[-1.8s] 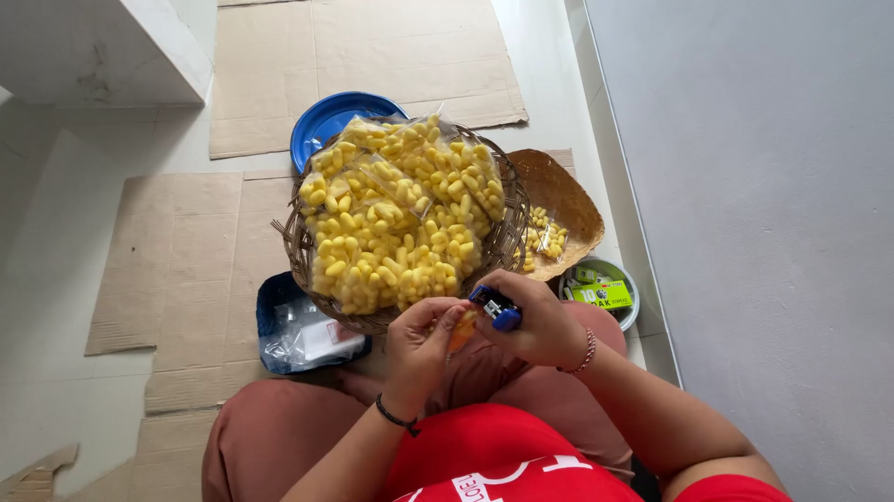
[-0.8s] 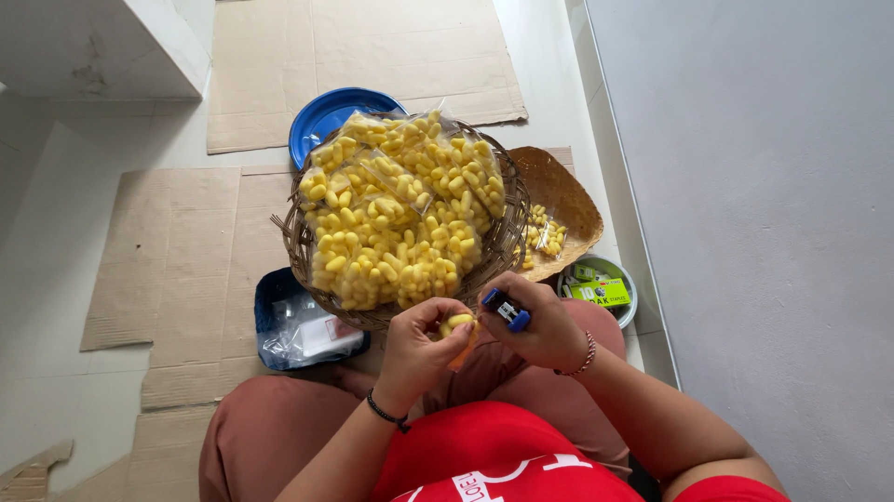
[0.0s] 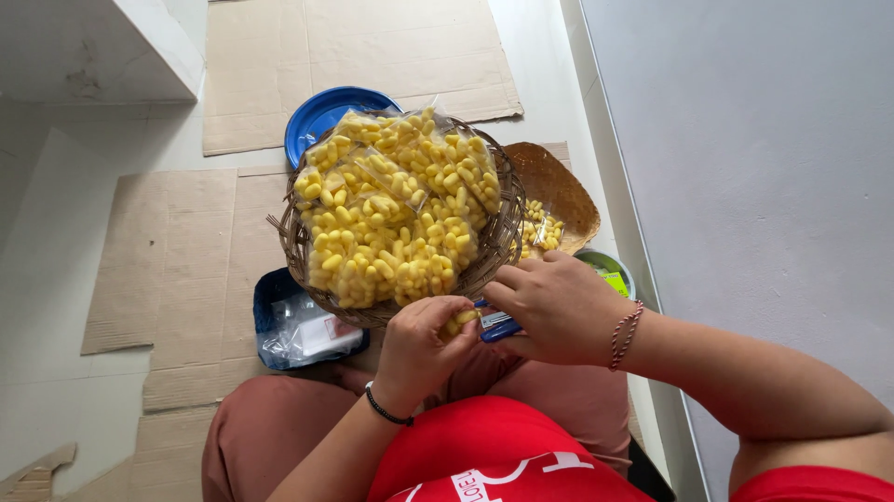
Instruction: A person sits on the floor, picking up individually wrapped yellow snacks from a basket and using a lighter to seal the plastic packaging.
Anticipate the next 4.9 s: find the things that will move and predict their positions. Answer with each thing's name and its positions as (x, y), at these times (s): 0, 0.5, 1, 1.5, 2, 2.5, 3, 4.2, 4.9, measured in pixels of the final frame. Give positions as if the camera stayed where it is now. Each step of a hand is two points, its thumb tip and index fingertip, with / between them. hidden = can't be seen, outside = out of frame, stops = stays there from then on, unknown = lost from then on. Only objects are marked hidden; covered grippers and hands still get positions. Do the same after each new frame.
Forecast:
blue stapler: (499, 322) (496, 318) (503, 320) (499, 318) (499, 319) (501, 318) (526, 281) (510, 313) (504, 313)
right hand: (501, 347)/(508, 301) (505, 341)/(511, 301) (509, 347)/(518, 299) (511, 344)/(517, 299) (511, 343)/(518, 301) (505, 336)/(514, 304) (510, 307)/(511, 268) (498, 345)/(510, 296) (504, 337)/(510, 295)

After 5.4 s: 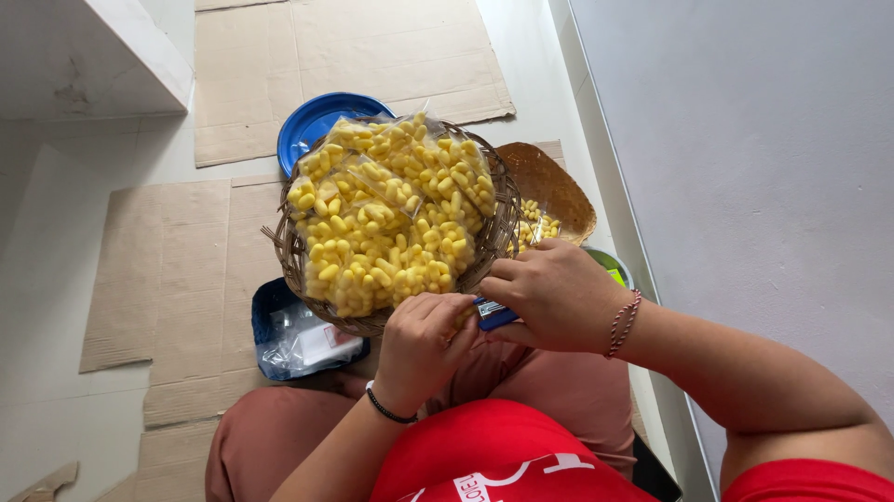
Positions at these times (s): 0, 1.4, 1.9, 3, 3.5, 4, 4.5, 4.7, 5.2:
blue stapler: (494, 312) (496, 304) (511, 278) (473, 282) stops
small clear packet of yellow snacks: (461, 318) hidden (417, 278) (461, 263) (464, 284) (459, 301) (475, 292) (459, 296) (458, 302)
left hand: (473, 312)/(476, 298) (503, 318)/(485, 280) (430, 297)/(411, 253) (473, 280)/(460, 261) (466, 298)/(441, 260) (463, 324)/(453, 289) (471, 325)/(439, 273) (462, 316)/(453, 287) (460, 319)/(454, 298)
right hand: (494, 336)/(504, 295) (492, 313)/(507, 284) (497, 302)/(478, 257) (463, 295)/(474, 267) (460, 307)/(486, 295) (473, 326)/(474, 291) (484, 313)/(498, 291) (457, 318)/(473, 307) (467, 325)/(473, 296)

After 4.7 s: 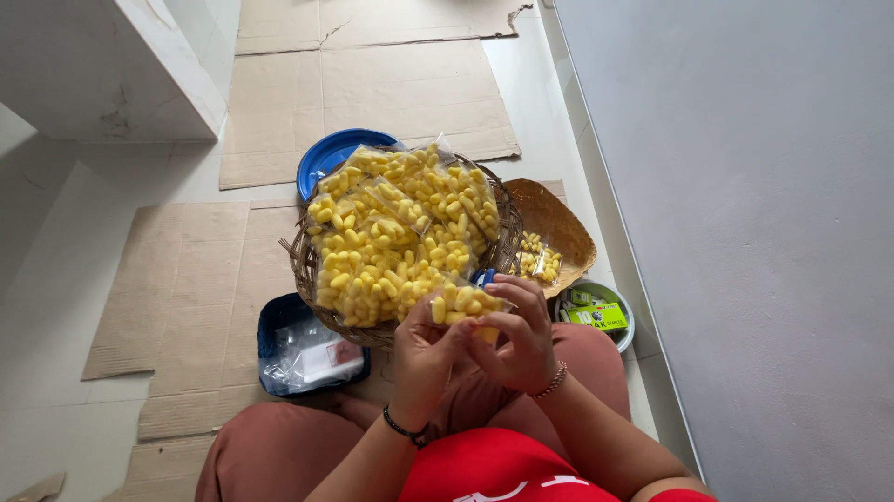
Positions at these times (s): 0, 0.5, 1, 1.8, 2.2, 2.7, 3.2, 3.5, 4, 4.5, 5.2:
small clear packet of yellow snacks: (467, 307) (466, 313) (469, 303) (582, 239) (584, 239) (584, 232) (549, 256) stops
small clear packet of yellow snacks: hidden hidden hidden hidden hidden hidden hidden hidden hidden (441, 291) (457, 324)
left hand: (469, 326)/(461, 297) (467, 328)/(462, 307) (463, 318)/(452, 294) (405, 378)/(372, 276) (596, 427)/(578, 441) (347, 329)/(372, 308) (377, 322)/(376, 297) (441, 312)/(441, 278) (465, 304)/(462, 281) (484, 308)/(453, 257) (474, 347)/(466, 307)
right hand: (464, 328)/(480, 315) (473, 336)/(480, 308) (458, 350)/(475, 313) (584, 253)/(589, 242) (589, 254)/(595, 243) (588, 248)/(590, 237) (576, 247)/(602, 235) (531, 247)/(525, 240) (479, 260)/(480, 259) (495, 250)/(491, 246) (478, 323)/(479, 309)

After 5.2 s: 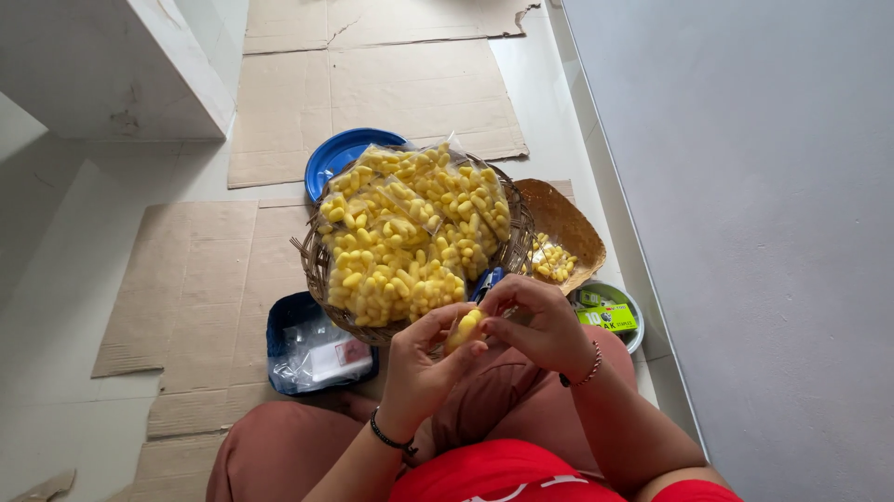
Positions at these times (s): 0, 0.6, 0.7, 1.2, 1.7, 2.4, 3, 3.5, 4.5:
small clear packet of yellow snacks: (465, 329) (465, 311) (471, 314) (466, 318) (464, 317) (459, 324) (474, 321) (477, 326) (460, 329)
left hand: (483, 352)/(475, 311) (479, 322)/(476, 302) (486, 327)/(479, 302) (485, 326)/(482, 304) (485, 337)/(473, 293) (469, 314)/(468, 312) (468, 305)/(472, 303) (476, 315)/(471, 311) (480, 339)/(483, 325)
right hand: (486, 328)/(488, 314) (486, 324)/(480, 289) (480, 330)/(471, 298) (482, 325)/(466, 308) (491, 317)/(493, 310) (482, 321)/(489, 317) (492, 307)/(495, 307) (493, 324)/(500, 321) (491, 325)/(493, 323)

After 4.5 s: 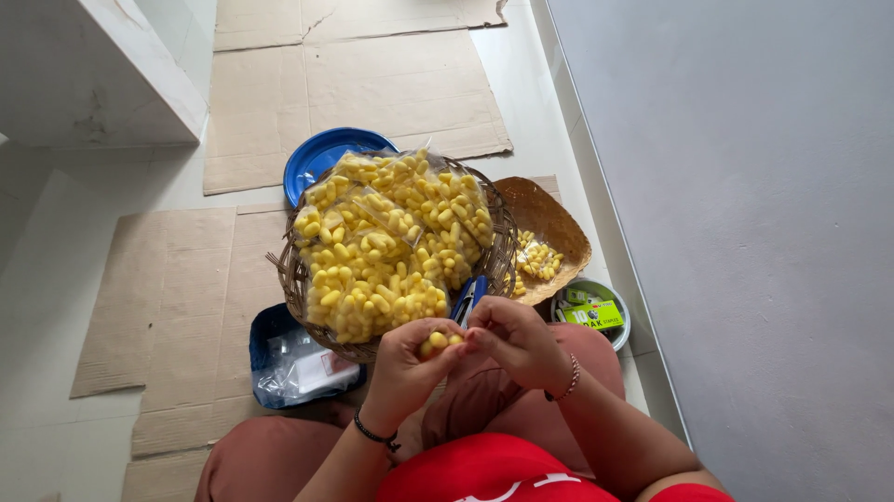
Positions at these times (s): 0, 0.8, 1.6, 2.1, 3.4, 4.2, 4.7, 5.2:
blue stapler: (469, 300) (464, 327) (480, 292) (480, 305) (506, 307) (492, 308) (514, 302) (523, 297)
small clear packet of yellow snacks: (441, 343) (414, 320) (424, 319) (429, 330) (441, 313) (455, 312) (475, 300) (487, 297)
left hand: (462, 353)/(464, 338) (439, 317)/(435, 309) (454, 317)/(446, 310) (458, 332)/(449, 316) (467, 311)/(468, 302) (472, 305)/(473, 300) (490, 302)/(491, 290) (499, 298)/(501, 283)
right hand: (473, 337)/(475, 335) (478, 354)/(452, 308) (451, 317)/(458, 284) (457, 317)/(458, 290) (493, 338)/(505, 287) (493, 330)/(500, 295) (509, 315)/(521, 292) (517, 306)/(529, 286)

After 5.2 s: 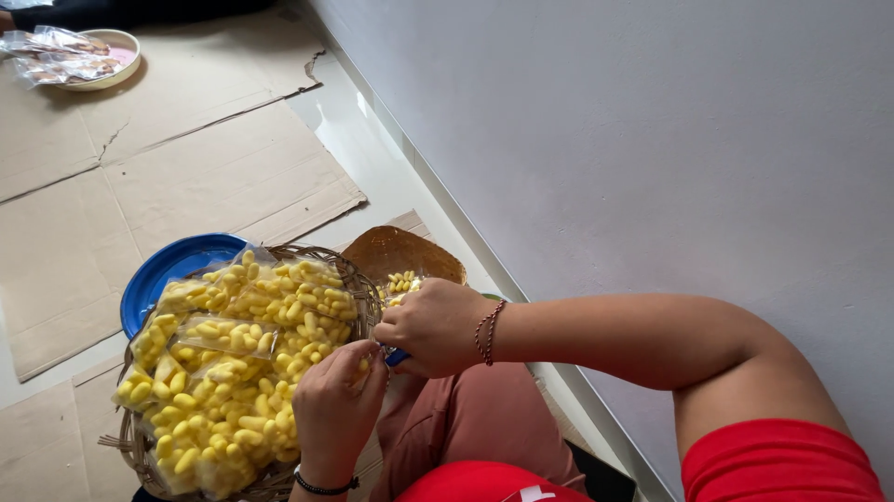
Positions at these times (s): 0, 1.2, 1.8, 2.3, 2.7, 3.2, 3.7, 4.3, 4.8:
blue stapler: (395, 354) (410, 329) (412, 338) (414, 343) (414, 346) (408, 359) (381, 395) (382, 401) (384, 328)
small clear packet of yellow snacks: (363, 367) (363, 371) (380, 383) (380, 385) (382, 388) (376, 401) (364, 434) (341, 450) (313, 405)
left hand: (376, 363)/(372, 347) (387, 361)/(387, 343) (373, 366)/(381, 355) (373, 374)/(378, 364) (373, 376)/(376, 369) (364, 389)/(367, 382) (355, 423)/(354, 418) (370, 445)/(368, 432) (343, 394)/(345, 389)
right hand: (396, 362)/(400, 338) (395, 358)/(392, 328) (397, 363)/(393, 340) (397, 370)/(393, 345) (398, 374)/(392, 347) (391, 389)/(385, 360) (371, 422)/(359, 393) (373, 431)/(363, 408) (369, 381)/(361, 324)

